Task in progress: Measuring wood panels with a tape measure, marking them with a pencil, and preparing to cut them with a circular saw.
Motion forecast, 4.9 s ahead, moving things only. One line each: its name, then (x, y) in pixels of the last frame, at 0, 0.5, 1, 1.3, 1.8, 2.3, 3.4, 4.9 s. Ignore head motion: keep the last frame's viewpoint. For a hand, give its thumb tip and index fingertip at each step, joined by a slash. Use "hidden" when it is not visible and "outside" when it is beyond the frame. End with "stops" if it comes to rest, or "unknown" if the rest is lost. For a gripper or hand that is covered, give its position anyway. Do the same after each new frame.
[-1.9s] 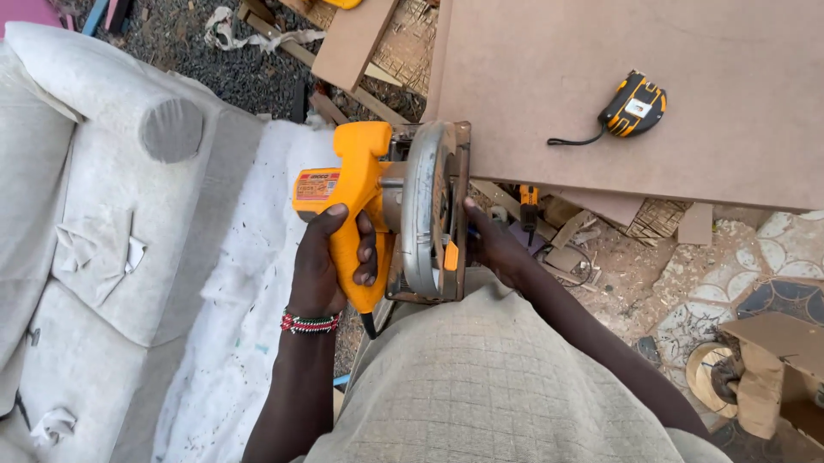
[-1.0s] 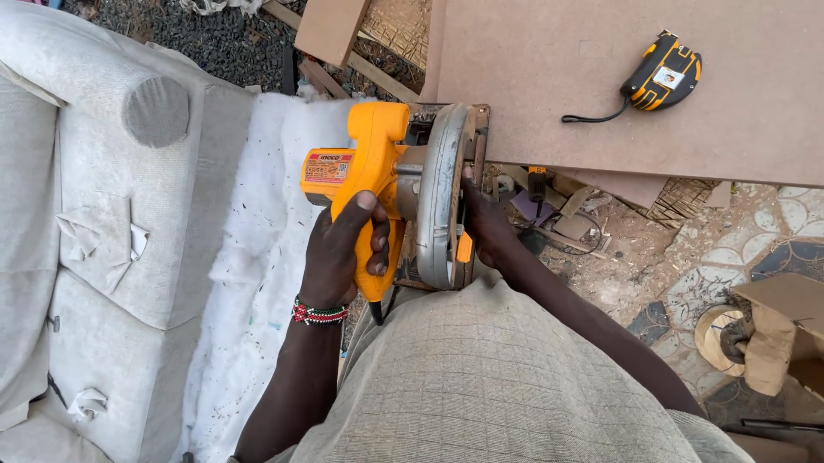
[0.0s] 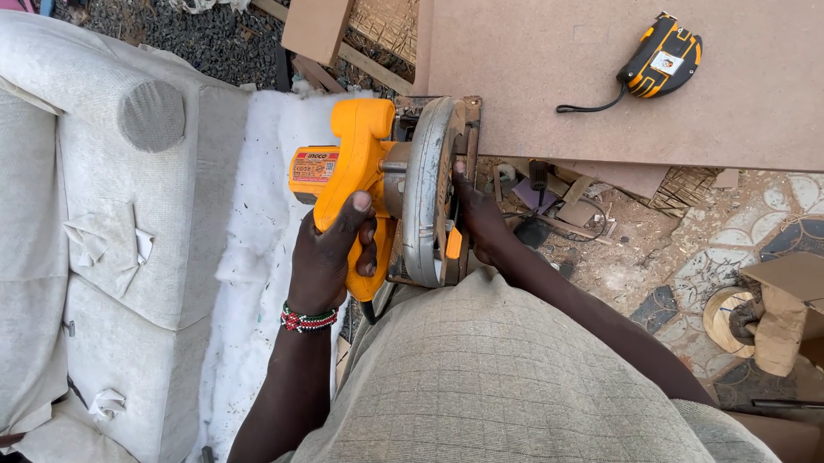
orange circular saw: (386, 186) (389, 187) (389, 186) (387, 186) (387, 183) (387, 186) (392, 185) outside
blue pencil: hidden hidden hidden hidden (509, 204) (505, 157) (487, 152) (570, 219)
left hand: (366, 193)/(372, 210) (370, 193)/(376, 212) (372, 190)/(376, 210) (370, 191)/(376, 212) (370, 193)/(375, 218) (372, 199)/(371, 234) (376, 207)/(381, 209) outside
right hand: (458, 166)/(463, 207) (460, 166)/(469, 212) (456, 152)/(465, 200) (456, 156)/(460, 196) (481, 222)/(494, 195) (505, 147)/(498, 145) (483, 147)/(485, 150) (605, 191)/(570, 213)

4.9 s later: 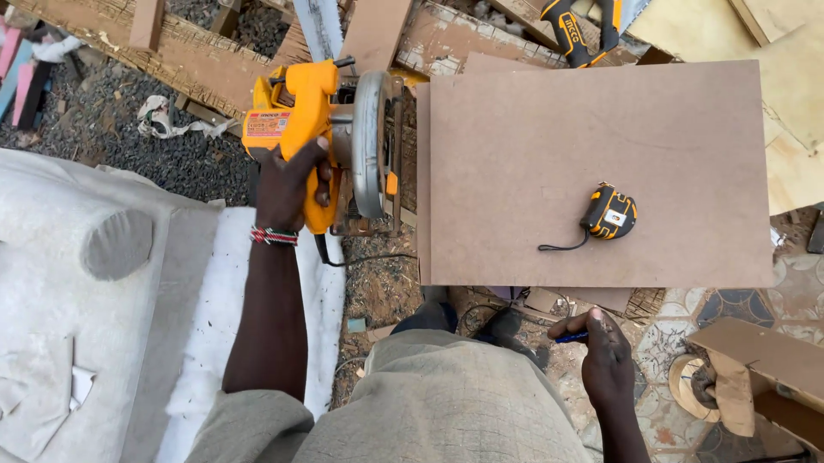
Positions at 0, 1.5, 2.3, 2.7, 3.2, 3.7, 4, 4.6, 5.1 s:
orange circular saw: (324, 136) (343, 187) stops
black and yellow tape measure: (609, 213) (499, 357) (376, 286) (382, 289) (384, 294) stops
blue pencil: (572, 337) hidden hidden (658, 275) (523, 271) (511, 281) stops
left hand: (324, 141)/(324, 151) (558, 346)/(529, 338) (420, 274)/(416, 288) (441, 272)/(424, 279) (435, 269)/(428, 281) stops
right hand: (596, 312)/(570, 331) (539, 328)/(533, 326) (780, 257)/(775, 290) (696, 236)/(639, 233) (495, 273)/(504, 260) (487, 277)/(485, 271) stops

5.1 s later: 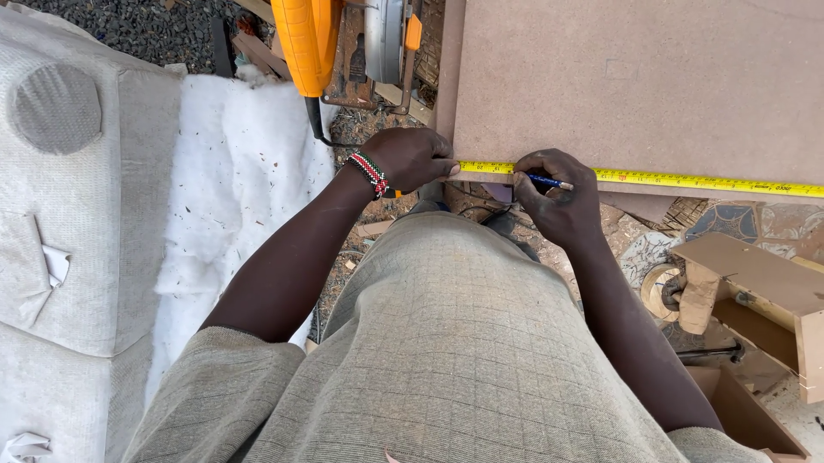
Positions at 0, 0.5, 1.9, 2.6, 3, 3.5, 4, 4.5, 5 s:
black and yellow tape measure: (394, 193) (394, 193) (395, 192) (393, 192) (391, 191) (398, 175) (457, 243) (485, 230) (471, 221)
blue pencil: (547, 181) (548, 181) (548, 179) (557, 184) (544, 245) hidden hidden hidden hidden
brown MDF panel: (641, 85) (641, 85) (641, 85) (641, 85) (641, 85) (657, 89) (696, 72) (718, 154) (715, 153)
left hand: (451, 162)/(448, 175) (451, 161)/(451, 173) (451, 163)/(453, 173) (453, 162)/(450, 176) (454, 164)/(446, 179) (458, 134)/(450, 160) (512, 206)/(506, 223) (522, 182)/(523, 196) (520, 180)/(517, 199)
right hand: (516, 173)/(514, 166) (515, 176)/(515, 170) (516, 174)/(515, 168) (521, 177)/(520, 171) (556, 218)/(523, 242) (555, 185)/(529, 197) (598, 203)/(580, 225) (686, 283)/(675, 307) (683, 282)/(666, 302)

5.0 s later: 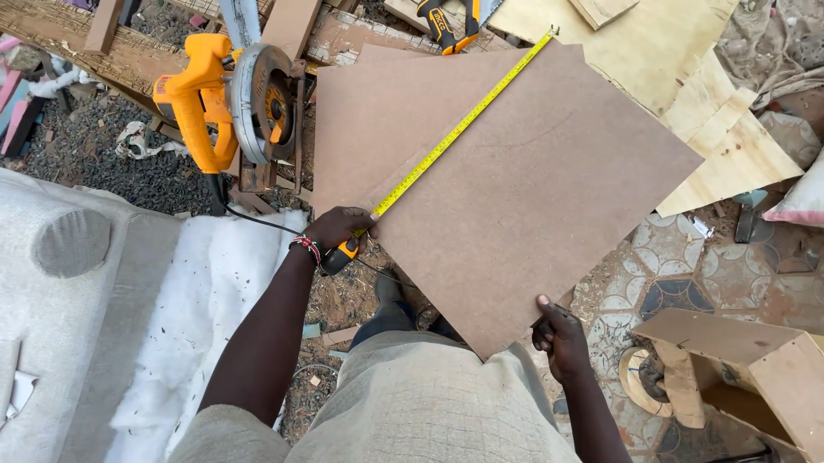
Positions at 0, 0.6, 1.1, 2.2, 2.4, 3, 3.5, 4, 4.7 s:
black and yellow tape measure: (340, 256) (327, 247) (340, 253) (342, 252) (342, 252) (343, 253) (343, 252) (337, 248) (294, 259)
blue pencil: hidden hidden (429, 191) (413, 167) (414, 167) (414, 167) (414, 165) (414, 166) (614, 272)
left hand: (374, 221)/(376, 236) (366, 211)/(360, 233) (364, 209)/(359, 228) (355, 207)/(358, 225) (355, 207)/(359, 225) (357, 209)/(360, 227) (357, 208)/(361, 226) (357, 205)/(362, 226) (327, 209)/(311, 232)
right hand: (541, 299)/(536, 322) (541, 298)/(543, 333) (420, 167)/(417, 199) (398, 180)/(393, 177) (398, 181)/(392, 177) (399, 181)/(394, 178) (399, 181)/(394, 178) (399, 181)/(394, 178) (601, 252)/(613, 251)

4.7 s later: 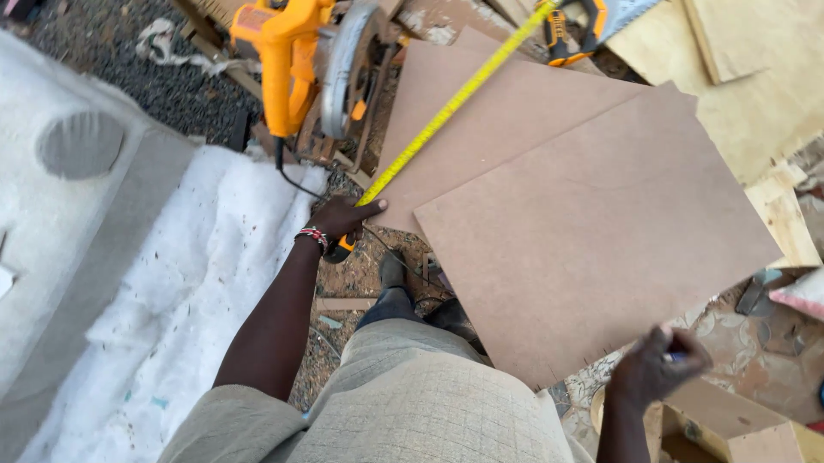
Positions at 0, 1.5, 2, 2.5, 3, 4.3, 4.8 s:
black and yellow tape measure: (340, 247) (380, 366) (324, 334) (371, 327) (388, 368) (377, 371) (378, 375)
blue pencil: (673, 356) hidden (624, 122) (753, 262) (753, 274) hidden (504, 336)
brown MDF panel: (599, 229) (647, 6) (593, 40) stops
brown MDF panel: (483, 113) (538, 223) (545, 224) stops
left hand: (387, 204)/(363, 222) (432, 325)/(417, 338) (393, 298)/(363, 309) (431, 303)/(416, 310) (437, 338)/(421, 357) (419, 342)/(405, 355) (413, 341)/(411, 356)
right hand: (664, 331)/(679, 335) (592, 62)/(603, 72) (620, 92)/(628, 105) (763, 237)/(749, 234) (716, 268)/(718, 258) (604, 294)/(575, 293) (479, 341)/(478, 333)

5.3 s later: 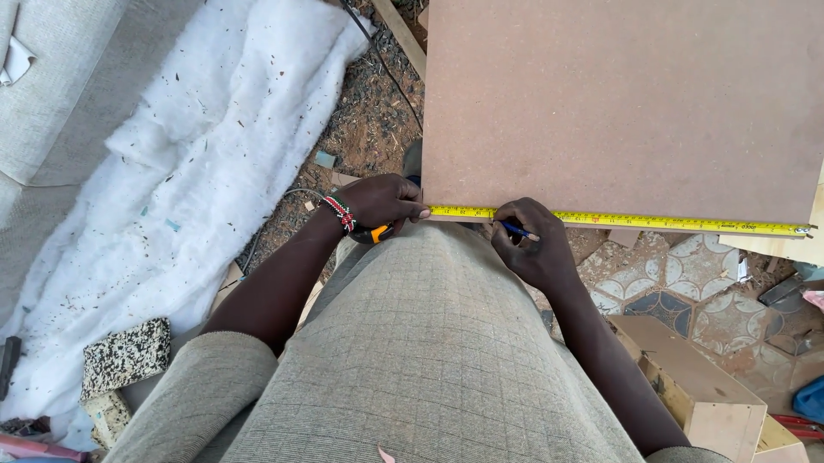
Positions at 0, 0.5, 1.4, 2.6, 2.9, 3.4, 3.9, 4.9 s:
black and yellow tape measure: (373, 233) (374, 233) (370, 216) (373, 51) (369, 44) (372, 35) (375, 26) (388, 34)
blue pencil: (519, 231) (519, 230) (540, 242) hidden hidden hidden (575, 291) (549, 8)
brown MDF panel: (622, 105) (622, 105) (622, 105) (616, 138) (620, 137) (613, 141) (611, 132) (611, 132)
left hand: (420, 208)/(414, 222) (421, 210)/(413, 224) (418, 200)/(412, 213) (433, 37)/(419, 57) (433, 36)/(419, 53) (430, 27)/(418, 46) (432, 2)/(416, 26) outside/(429, 18)
right hand: (495, 222)/(494, 219) (495, 222)/(495, 220) (504, 235)/(503, 235) (554, 246)/(535, 280) (553, 247)/(538, 279) (554, 248)/(537, 276) (573, 237)/(532, 281) (519, 15)/(516, 5)

